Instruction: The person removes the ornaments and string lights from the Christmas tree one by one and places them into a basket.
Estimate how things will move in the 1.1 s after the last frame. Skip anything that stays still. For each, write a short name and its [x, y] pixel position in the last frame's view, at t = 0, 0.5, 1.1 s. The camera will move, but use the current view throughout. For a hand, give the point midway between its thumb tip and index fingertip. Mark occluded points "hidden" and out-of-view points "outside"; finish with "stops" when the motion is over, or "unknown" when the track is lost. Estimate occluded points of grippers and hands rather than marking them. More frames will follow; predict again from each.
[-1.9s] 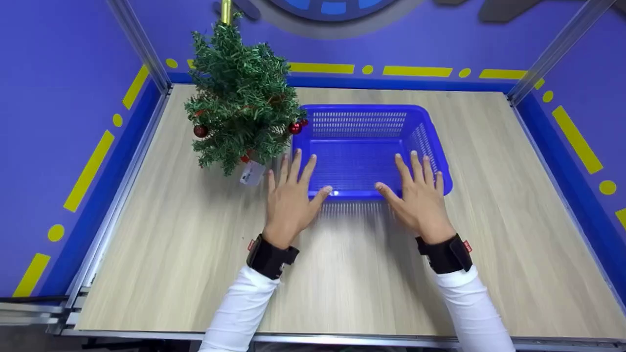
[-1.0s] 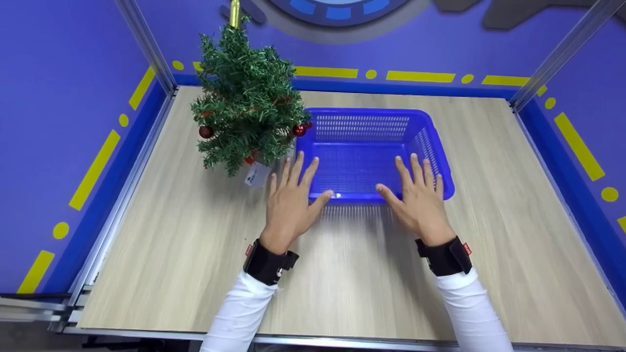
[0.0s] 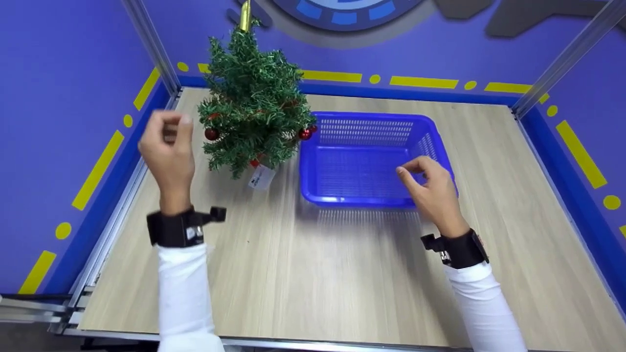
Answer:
left hand: [195, 123] [219, 67] [218, 82]
right hand: [403, 175] [381, 162] [289, 28]

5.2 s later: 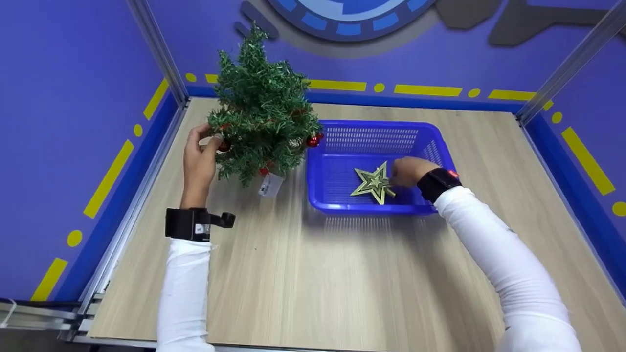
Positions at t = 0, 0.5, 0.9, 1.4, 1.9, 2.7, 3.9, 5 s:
shiny red ball ornament: [313, 141] [313, 141] [313, 141] [313, 141] [313, 140] [324, 124] [376, 179] [378, 185]
left hand: [219, 134] [222, 136] [223, 140] [221, 150] [231, 170] [231, 173] [242, 181] [237, 182]
right hand: [397, 189] [400, 186] [391, 181] [356, 159] [321, 146] [325, 129] [377, 188] [373, 181]

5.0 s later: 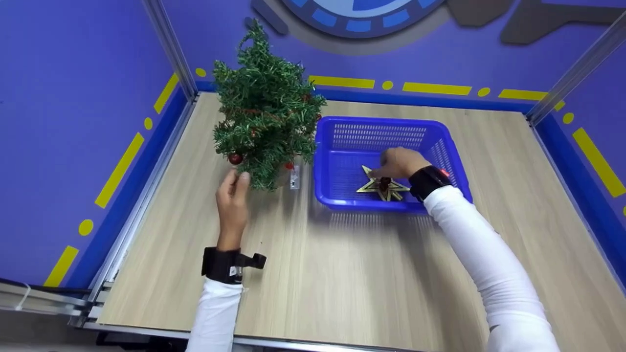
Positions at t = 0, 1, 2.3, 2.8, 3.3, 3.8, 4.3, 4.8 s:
left hand: [246, 176] [246, 169] [224, 141] [223, 139] [222, 139] [220, 143] [223, 152] [226, 153]
right hand: [380, 178] [372, 170] [318, 177] [321, 175] [306, 177] [267, 175] [254, 171] [249, 170]

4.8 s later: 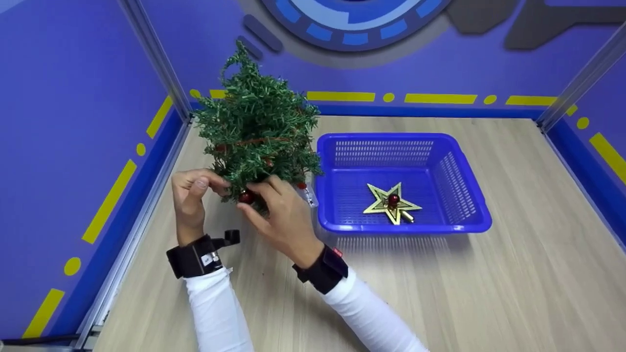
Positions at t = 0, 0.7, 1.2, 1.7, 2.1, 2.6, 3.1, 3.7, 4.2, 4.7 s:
shiny red ball ornament: [246, 197] [250, 195] [255, 193] [256, 192] [253, 194] [247, 209] [309, 198] [384, 198] [394, 215] hidden
left hand: [222, 185] [211, 156] [214, 159] [213, 164] [215, 169] [212, 169] [197, 170] [187, 159] [202, 164] [207, 167]
right hand: [249, 200] [249, 199] [250, 196] [253, 199] [252, 201] [245, 214] [307, 208] [380, 205] [392, 216] [383, 220]

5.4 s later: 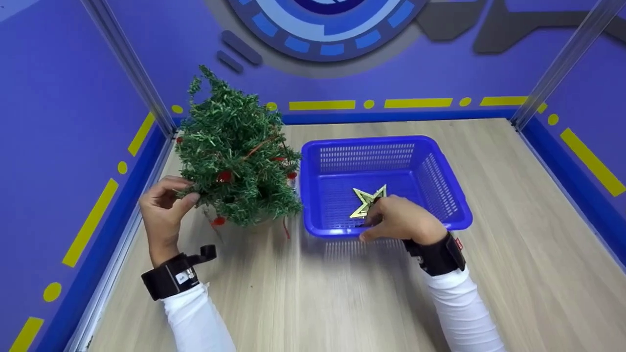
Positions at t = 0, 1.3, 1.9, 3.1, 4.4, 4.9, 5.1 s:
left hand: [197, 193] [194, 181] [192, 194] [192, 184] [182, 176] stops
right hand: [366, 239] [356, 239] [356, 239] [349, 233] [273, 251] [261, 258] [266, 254]

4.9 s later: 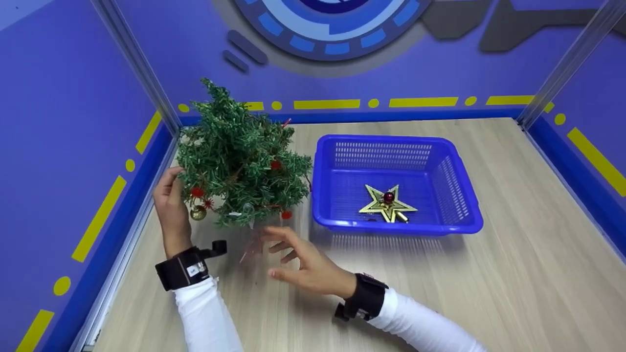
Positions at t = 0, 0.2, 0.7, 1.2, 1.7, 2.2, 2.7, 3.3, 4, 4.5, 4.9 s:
translucent pink star ornament: [252, 244] [252, 244] [252, 244] [252, 244] [258, 254] [270, 262] [277, 264] [257, 225] [294, 277] [382, 203] [386, 203]
right hand: [272, 253] [276, 249] [271, 260] [268, 269] [271, 261] [286, 252] [294, 252] [280, 207] [315, 244] [387, 193] [390, 202]

